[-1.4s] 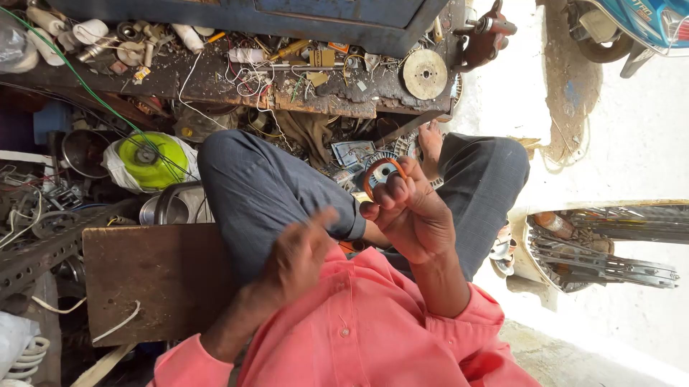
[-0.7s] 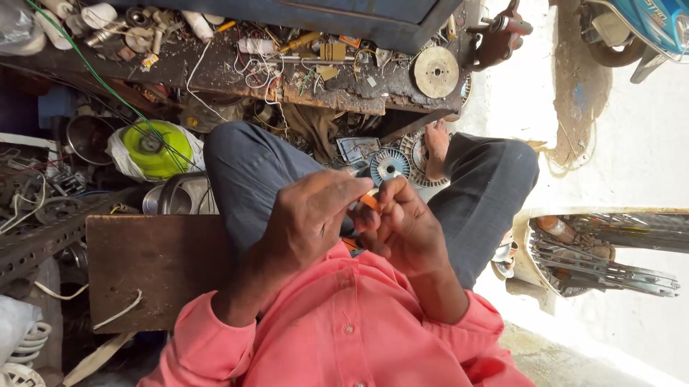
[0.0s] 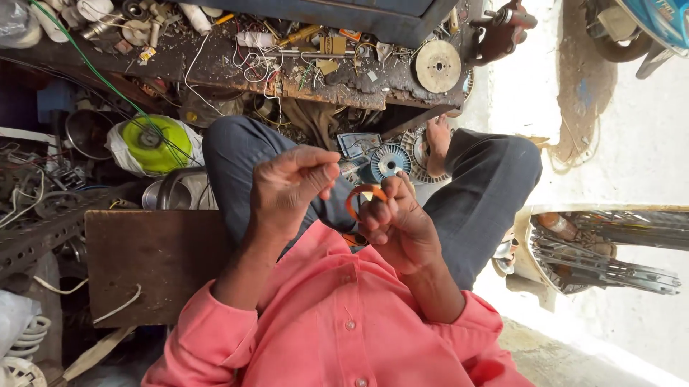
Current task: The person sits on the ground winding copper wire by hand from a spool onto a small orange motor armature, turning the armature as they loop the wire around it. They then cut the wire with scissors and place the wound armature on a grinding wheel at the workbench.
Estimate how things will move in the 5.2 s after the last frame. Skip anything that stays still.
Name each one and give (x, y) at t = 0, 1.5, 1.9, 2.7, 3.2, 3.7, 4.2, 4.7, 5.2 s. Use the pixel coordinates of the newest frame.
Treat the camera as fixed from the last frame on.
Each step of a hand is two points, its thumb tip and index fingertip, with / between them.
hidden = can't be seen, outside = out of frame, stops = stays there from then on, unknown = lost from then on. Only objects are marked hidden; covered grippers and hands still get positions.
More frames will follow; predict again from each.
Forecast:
small orange copper wire coil: (366, 202) (383, 232) (410, 238) (417, 239) (394, 221) (370, 207) (355, 242) (360, 247) (362, 209)
left hand: (333, 171)/(333, 160) (370, 216)/(391, 201) (398, 231)/(419, 213) (406, 224)/(415, 217) (374, 217)/(400, 209) (356, 217)/(370, 199) (334, 220)/(341, 224) (344, 245)/(350, 221) (353, 200)/(366, 183)
right hand: (396, 208)/(393, 193) (400, 240)/(402, 231) (431, 252)/(429, 247) (445, 255)/(430, 224) (409, 215)/(401, 199) (380, 212)/(375, 197) (387, 236)/(386, 233) (383, 248)/(373, 237) (377, 212)/(373, 204)

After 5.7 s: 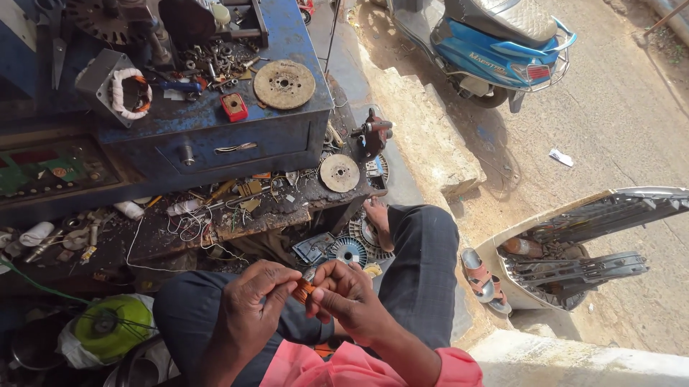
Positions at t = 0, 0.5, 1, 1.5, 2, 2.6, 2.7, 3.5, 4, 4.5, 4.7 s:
small orange copper wire coil: (305, 289) (312, 263) (305, 273) (298, 278) (301, 288) (309, 274) (309, 277) (307, 284) (306, 279) stops
left hand: (293, 284)/(296, 274) (309, 301)/(307, 296) (277, 268)/(272, 274) (282, 265)/(280, 273) (263, 252)/(264, 249) (300, 344)/(288, 331) (259, 319)/(234, 298) (266, 293)/(268, 288) (302, 284)/(290, 294) (316, 340)/(312, 314) (274, 305)/(275, 302)
right hand: (317, 290)/(316, 283) (336, 267)/(334, 260) (328, 273)/(326, 265) (312, 286)/(315, 273) (322, 294)/(324, 282) (329, 278)/(331, 268) (330, 283)/(331, 272) (328, 290)/(330, 278) (318, 288)/(321, 276) (328, 277)/(325, 266) (331, 278)/(330, 266)

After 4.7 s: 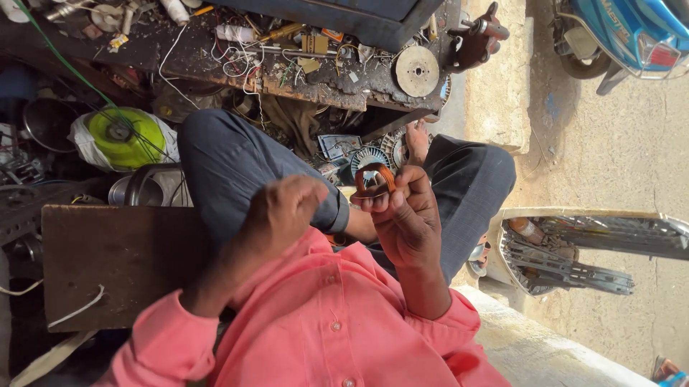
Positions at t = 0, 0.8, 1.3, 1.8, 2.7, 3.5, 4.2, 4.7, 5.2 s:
small orange copper wire coil: (375, 181) (369, 181) (359, 195) (360, 191) (354, 191) (354, 204) (372, 198) (374, 195) (377, 191)
left hand: (319, 193)/(320, 190) (344, 248)/(351, 223) (326, 149)/(315, 154) (363, 257)/(355, 253) (364, 237)/(359, 228) (335, 164)/(322, 171) (316, 215)/(316, 225) (354, 212)/(348, 208) (320, 233)/(322, 234)
right hand: (398, 195)/(401, 182) (391, 193)/(392, 182) (378, 212)/(384, 199) (382, 200)/(384, 192) (374, 203)/(378, 197) (377, 211)/(378, 203) (398, 203)/(397, 192) (361, 217)/(362, 201) (406, 203)/(404, 186)

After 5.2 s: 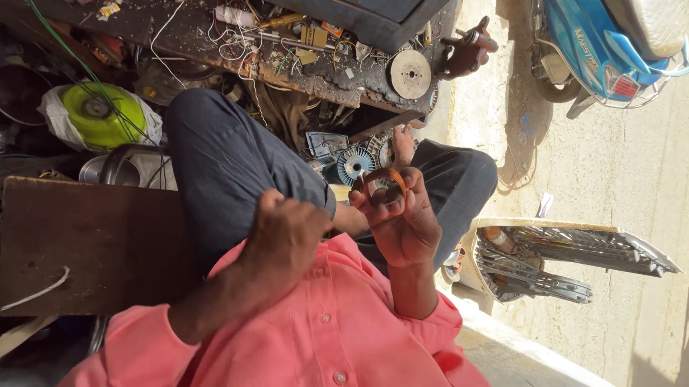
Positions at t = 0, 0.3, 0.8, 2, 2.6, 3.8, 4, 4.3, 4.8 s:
small orange copper wire coil: (384, 187) (362, 199) (358, 185) (361, 186) (351, 197) (362, 206) (353, 186) (367, 186) (358, 204)
left hand: (323, 226)/(324, 227) (332, 160)/(315, 172) (360, 259)/(353, 243) (352, 252)/(347, 240) (340, 159)/(321, 163) (359, 188)/(341, 188) (364, 235)/(358, 225) (328, 249)/(327, 243) (352, 172)/(335, 179)
right hand: (412, 200)/(411, 184) (386, 210)/(386, 200) (378, 195)/(383, 188) (383, 196)/(386, 186) (372, 209)/(374, 200) (366, 213)/(372, 206) (367, 206)/(375, 191) (391, 198)/(390, 189) (370, 215)/(372, 205)

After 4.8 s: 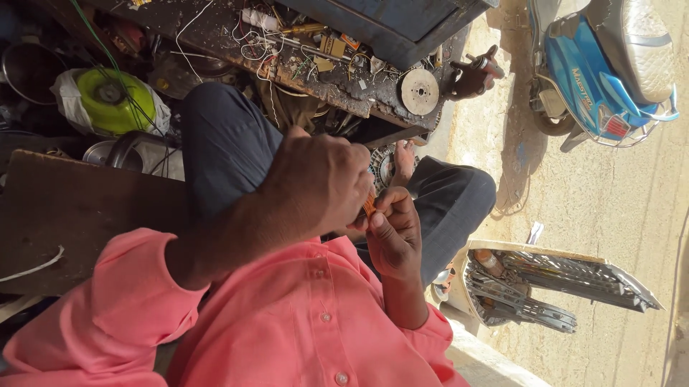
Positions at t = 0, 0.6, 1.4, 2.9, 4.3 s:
small orange copper wire coil: (368, 204) (386, 192) (370, 195) (358, 214) (370, 220)
left hand: (368, 172)/(350, 177) (321, 224)/(325, 221) (359, 267)/(350, 246) (348, 216)/(368, 188) (331, 216)/(353, 187)
right hand: (379, 216)/(382, 206) (410, 206)/(411, 196) (394, 208)/(395, 197) (385, 219)/(380, 207) (400, 213)/(399, 204)

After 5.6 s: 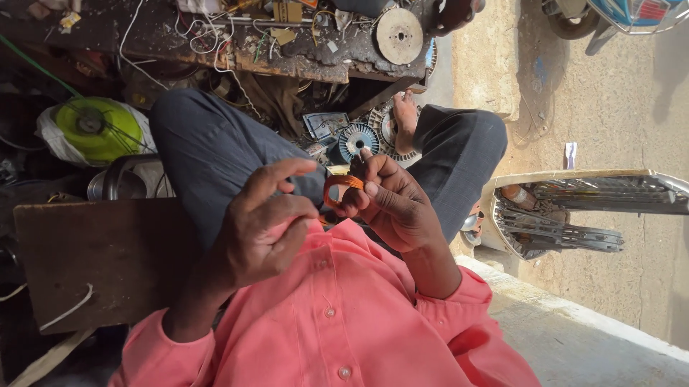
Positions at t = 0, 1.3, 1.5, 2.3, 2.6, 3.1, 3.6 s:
small orange copper wire coil: (343, 193) (300, 223) (314, 209) (358, 216) (374, 199) hidden hidden
left hand: (305, 218)/(310, 211) (261, 183)/(273, 177) (296, 210)/(294, 173) (336, 211)/(355, 189) (348, 201)/(365, 185) (381, 205)/(413, 200) (374, 211)/(403, 196)
right hand: (371, 186)/(374, 180) (362, 256)/(359, 244) (368, 223)/(369, 223) (398, 209)/(396, 189) (373, 214)/(363, 208) (407, 214)/(387, 231) (409, 219)/(385, 240)

